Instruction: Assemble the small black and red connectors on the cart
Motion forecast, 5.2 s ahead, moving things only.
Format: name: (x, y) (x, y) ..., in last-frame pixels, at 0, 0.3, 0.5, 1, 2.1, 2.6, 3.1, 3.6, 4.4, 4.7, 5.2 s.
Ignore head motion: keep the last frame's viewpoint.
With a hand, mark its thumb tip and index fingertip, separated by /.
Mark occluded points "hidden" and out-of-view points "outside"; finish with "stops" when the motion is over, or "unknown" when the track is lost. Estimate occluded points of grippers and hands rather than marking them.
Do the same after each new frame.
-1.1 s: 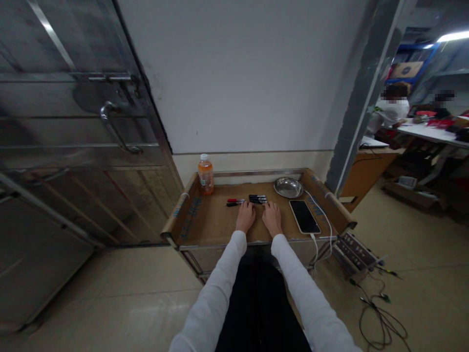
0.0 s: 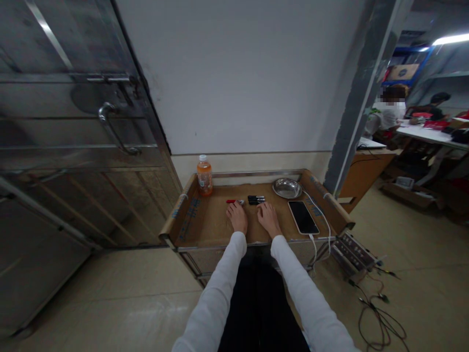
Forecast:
black-capped marker: (236, 204) (245, 203) (246, 203) (246, 203) (254, 203) (254, 204) (253, 203) (259, 211) (257, 206) stops
left hand: (239, 207)/(238, 205) (246, 203)/(245, 202) (247, 203)/(246, 202) (245, 203)/(246, 201) (252, 207)/(254, 202) (256, 208)/(252, 199) (250, 205)/(248, 198) (256, 214)/(258, 213) (257, 210)/(259, 208) (257, 211)/(257, 210) (253, 211)/(257, 210)

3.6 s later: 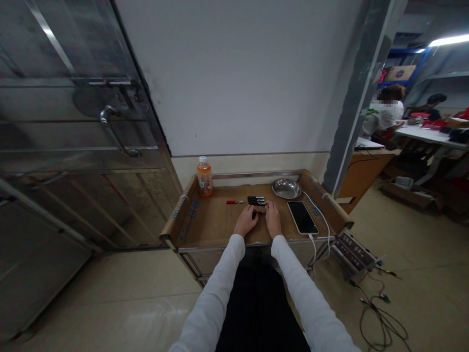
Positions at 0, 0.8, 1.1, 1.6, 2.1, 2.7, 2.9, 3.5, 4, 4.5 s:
red-capped marker: (234, 201) (234, 201) (234, 201) (234, 201) (234, 201) (236, 202) (237, 202) (236, 201) (253, 204) (256, 207)
left hand: (256, 214)/(258, 213) (257, 210)/(259, 209) (257, 211)/(257, 210) (253, 211)/(257, 210) (252, 209)/(253, 210) (241, 209)/(239, 201) (240, 209)/(239, 202) (238, 208)/(236, 205) (247, 206)/(250, 204) (254, 207)/(254, 199)
right hand: (268, 208)/(264, 203) (263, 210)/(257, 205) (261, 213)/(253, 205) (262, 211)/(255, 204) (262, 214)/(255, 212) (264, 211)/(262, 209) (264, 210)/(261, 208) (262, 212)/(257, 211) (261, 211)/(258, 207) (260, 210)/(259, 207)

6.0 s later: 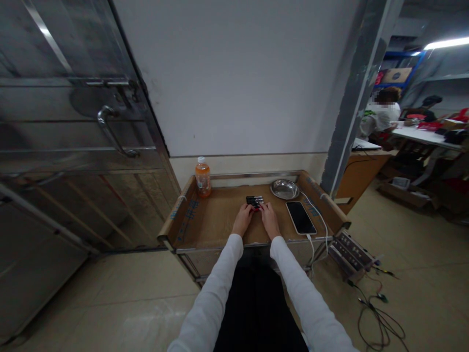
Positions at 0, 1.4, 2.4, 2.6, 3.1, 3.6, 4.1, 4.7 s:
left hand: (253, 212)/(256, 212) (240, 210)/(241, 204) (240, 208)/(240, 205) (240, 208)/(241, 205) (252, 212)/(253, 211) (251, 207)/(252, 204) (251, 207)/(254, 205) (251, 208)/(254, 201)
right hand: (261, 208)/(258, 204) (269, 212)/(270, 202) (268, 209)/(267, 203) (267, 210)/(266, 204) (266, 210)/(264, 208) (263, 211)/(261, 211) (259, 206)/(257, 206) (258, 208)/(255, 206)

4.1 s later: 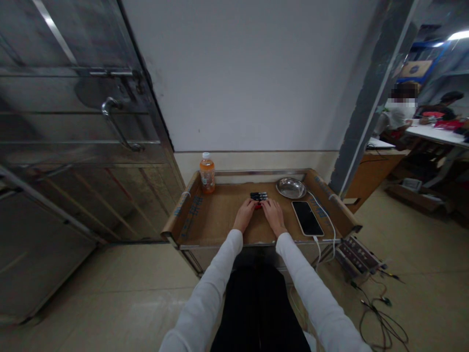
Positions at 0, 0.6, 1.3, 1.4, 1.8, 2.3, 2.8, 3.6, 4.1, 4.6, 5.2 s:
red-capped marker: (259, 206) (259, 206) (260, 205) (260, 204) (252, 200) (239, 202) stops
left hand: (256, 205)/(259, 203) (256, 206)/(259, 199) (259, 207)/(259, 205) (258, 207)/(259, 204) (252, 202)/(253, 199) (241, 204)/(245, 202) (254, 207)/(257, 205) (256, 207)/(255, 207) (256, 207)/(258, 205) (257, 208)/(261, 200) (256, 207)/(257, 204)

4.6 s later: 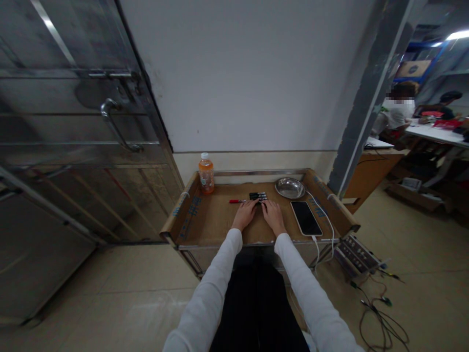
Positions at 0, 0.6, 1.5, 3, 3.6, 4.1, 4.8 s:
black-capped marker: (259, 203) (258, 202) (245, 199) (237, 204) stops
left hand: (255, 208)/(260, 201) (255, 207)/(256, 204) (246, 202)/(245, 201) (248, 218)/(253, 214) (258, 207)/(259, 207) stops

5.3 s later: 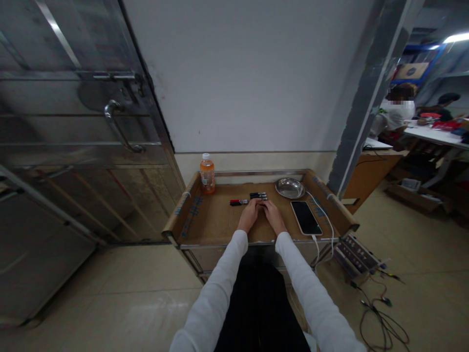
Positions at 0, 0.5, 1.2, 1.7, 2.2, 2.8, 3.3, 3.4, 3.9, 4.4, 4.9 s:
black-capped marker: (259, 201) (263, 206) (256, 202) (243, 203) (243, 205) (238, 206) stops
black-capped marker: (258, 197) (258, 197) (258, 197) (258, 197) (258, 197) (258, 197) (258, 197) (258, 197) (260, 197) (263, 199) (264, 204)
left hand: (257, 206)/(261, 199) (262, 210)/(264, 205) (258, 206)/(258, 202) (242, 206)/(241, 204) (244, 208)/(241, 204) (256, 204)/(256, 200) (258, 205)/(260, 204) (258, 205)/(260, 204) (258, 205)/(262, 197) (261, 206)/(262, 196) (265, 208)/(264, 207)
right hand: (264, 207)/(258, 203) (268, 203)/(266, 199) (265, 208)/(258, 198) (264, 206)/(263, 196) (263, 206)/(262, 198) (266, 206)/(263, 200) (266, 206)/(264, 205) (266, 205)/(264, 204) (265, 206)/(263, 201) (268, 202)/(266, 202) (270, 201)/(269, 200)

